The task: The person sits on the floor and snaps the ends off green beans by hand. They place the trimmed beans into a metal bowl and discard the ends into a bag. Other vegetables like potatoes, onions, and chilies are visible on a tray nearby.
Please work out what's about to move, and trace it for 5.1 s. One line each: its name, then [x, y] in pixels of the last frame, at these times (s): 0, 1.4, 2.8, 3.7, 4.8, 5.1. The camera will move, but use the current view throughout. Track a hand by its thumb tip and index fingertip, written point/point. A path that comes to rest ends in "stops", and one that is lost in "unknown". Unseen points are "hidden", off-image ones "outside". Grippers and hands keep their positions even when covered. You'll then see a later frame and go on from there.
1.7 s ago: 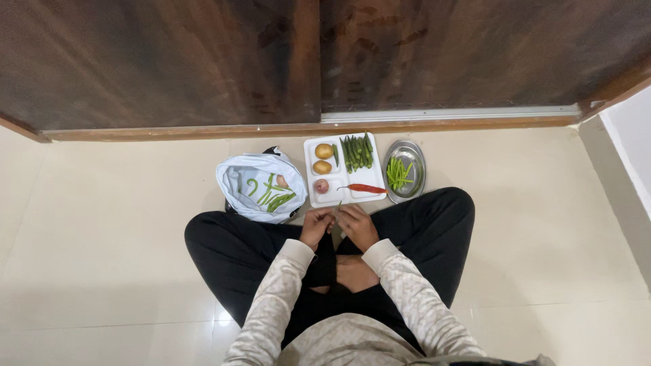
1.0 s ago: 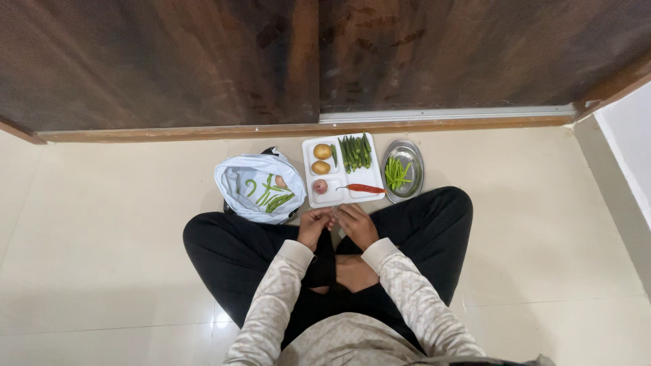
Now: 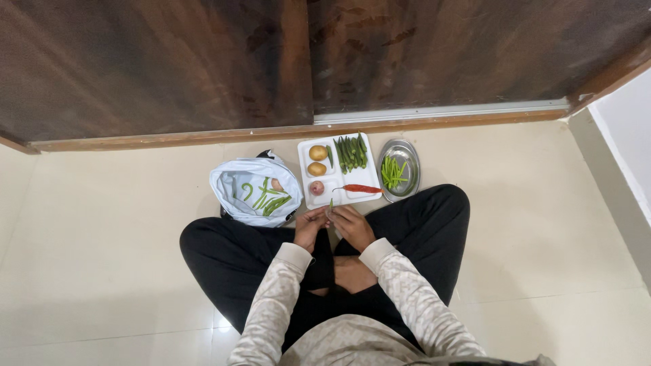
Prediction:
small knife: [330, 213] [331, 212] [342, 217] [345, 217] [350, 208] [347, 211]
slender green bean: hidden hidden hidden [269, 204] [282, 198] [318, 200]
left hand: [327, 219]/[330, 209] [325, 217]/[333, 214] [258, 205]/[252, 203] [270, 210]/[268, 198] [284, 197]/[287, 195] [313, 212]/[318, 201]
right hand: [334, 222]/[329, 214] [335, 221]/[331, 212] [337, 220]/[336, 213] [340, 219]/[339, 212] [345, 208]/[347, 200] [342, 211]/[343, 201]

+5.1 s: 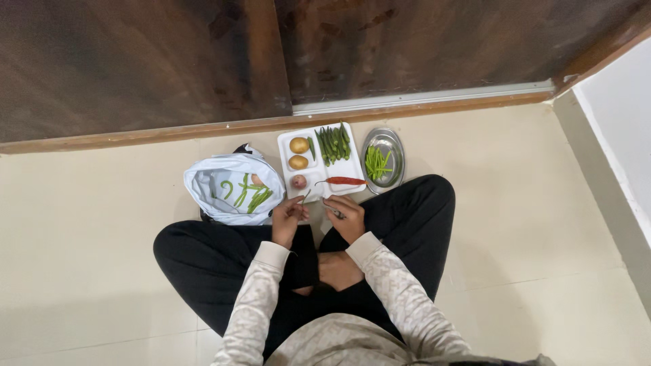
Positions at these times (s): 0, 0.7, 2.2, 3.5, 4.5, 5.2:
small knife: [332, 209] [326, 206] [319, 213] [319, 214] [325, 208] [323, 206]
slender green bean: [304, 198] [316, 211] stops
left hand: [300, 211]/[304, 199] [312, 221]/[319, 208] stops
right hand: [327, 210]/[327, 200] [328, 214]/[325, 202] [324, 222]/[320, 214] [324, 224]/[318, 214] [326, 216]/[322, 206] [328, 216]/[325, 207]

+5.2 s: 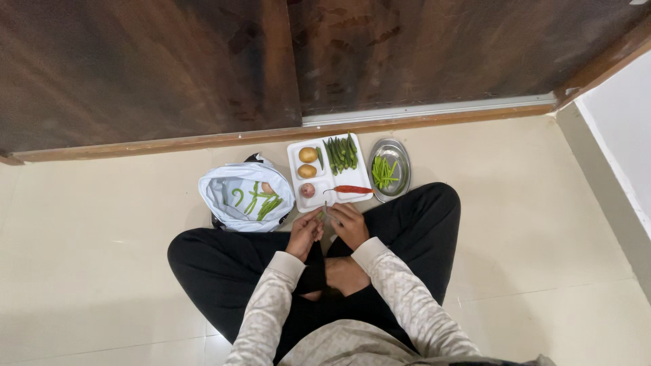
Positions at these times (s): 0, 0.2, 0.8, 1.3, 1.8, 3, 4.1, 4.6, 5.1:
small knife: [328, 208] [329, 208] [335, 208] [324, 217] [337, 217] [340, 224] [320, 220] stops
slender green bean: [321, 212] [322, 213] [325, 213] [317, 206] [355, 173] hidden hidden hidden hidden
curved green bean: [241, 195] [241, 195] [241, 195] [241, 195] [241, 195] [241, 199] [316, 219] stops
left hand: [318, 221]/[325, 208] [318, 222]/[325, 209] [319, 226]/[327, 210] [310, 218]/[318, 212] [345, 178]/[354, 172] [248, 214]/[245, 210] [314, 228]/[317, 214] stops
right hand: [332, 218]/[329, 209] [331, 218]/[327, 207] [335, 212]/[334, 203] [329, 226]/[324, 216] [336, 215]/[334, 212] [334, 226]/[335, 218] [323, 224]/[322, 216] stops

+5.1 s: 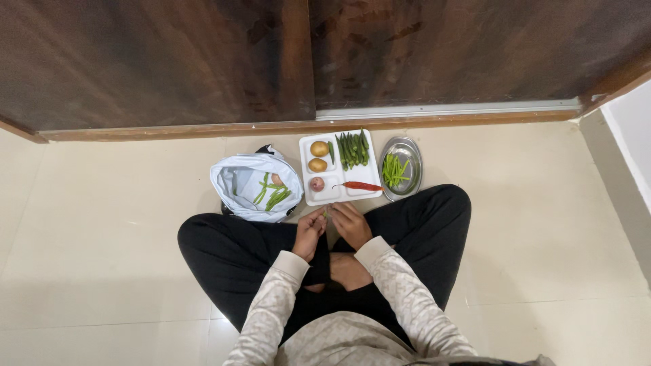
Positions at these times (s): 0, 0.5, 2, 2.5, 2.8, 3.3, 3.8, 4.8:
small knife: [332, 209] [341, 205] [336, 221] [333, 213] [355, 204] [342, 217] [342, 217] [348, 206]
left hand: [324, 217]/[329, 207] [321, 217]/[327, 208] [326, 220]/[331, 211] [327, 227]/[336, 216] [322, 224]/[332, 214] [326, 221]/[326, 226] [326, 223]/[325, 229] [319, 213]/[325, 211]
right hand: [333, 218]/[330, 210] [342, 209]/[340, 198] [335, 223]/[330, 216] [337, 220]/[333, 212] [350, 206]/[350, 200] [339, 222]/[334, 214] [338, 218]/[335, 215] [346, 209]/[344, 197]

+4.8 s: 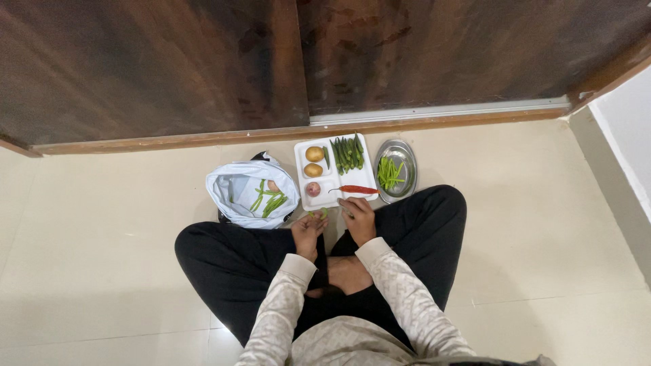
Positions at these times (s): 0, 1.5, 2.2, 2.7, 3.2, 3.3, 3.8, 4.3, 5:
curved green bean: [320, 212] [335, 210] [333, 205] [333, 203] [336, 202] [336, 202] [335, 207] [323, 204] [325, 208]
left hand: [317, 216]/[322, 214] [332, 213]/[336, 210] [329, 212]/[332, 209] [328, 217]/[330, 203] [330, 219]/[332, 202] [331, 220]/[331, 202] [331, 220]/[333, 205] [326, 214]/[326, 210] [324, 215]/[329, 208]
right hand: [343, 212]/[341, 200] [345, 212]/[342, 202] [348, 209]/[348, 200] [338, 218]/[335, 209] [336, 216]/[332, 209] [338, 215]/[334, 206] [336, 218]/[332, 212] [339, 214]/[337, 204] [345, 212]/[343, 202]

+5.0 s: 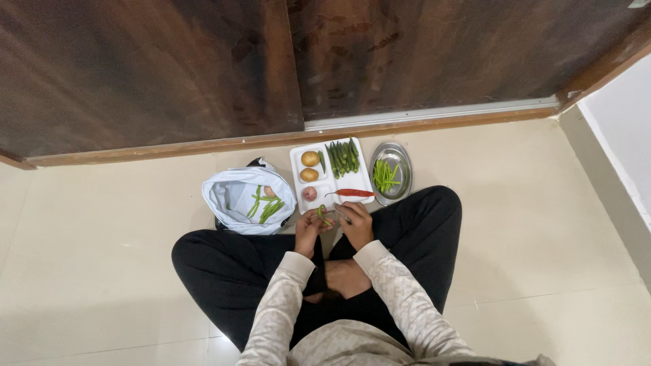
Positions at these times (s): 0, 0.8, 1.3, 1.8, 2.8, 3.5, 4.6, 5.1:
small knife: [339, 213] [335, 226] [334, 229] [393, 203] [341, 228] [330, 229] [334, 230] [329, 227]
curved green bean: [321, 211] [327, 225] [346, 199] [357, 198] [332, 218] [324, 218] stops
left hand: [321, 219]/[325, 212] [322, 213]/[327, 212] [321, 220]/[327, 214] [347, 208]/[352, 205] [330, 224]/[335, 213] [320, 213]/[326, 212] stops
right hand: [340, 216]/[338, 205] [330, 227]/[325, 219] [330, 230]/[326, 223] [390, 204]/[393, 196] [339, 229]/[334, 222] [331, 231]/[325, 224] stops

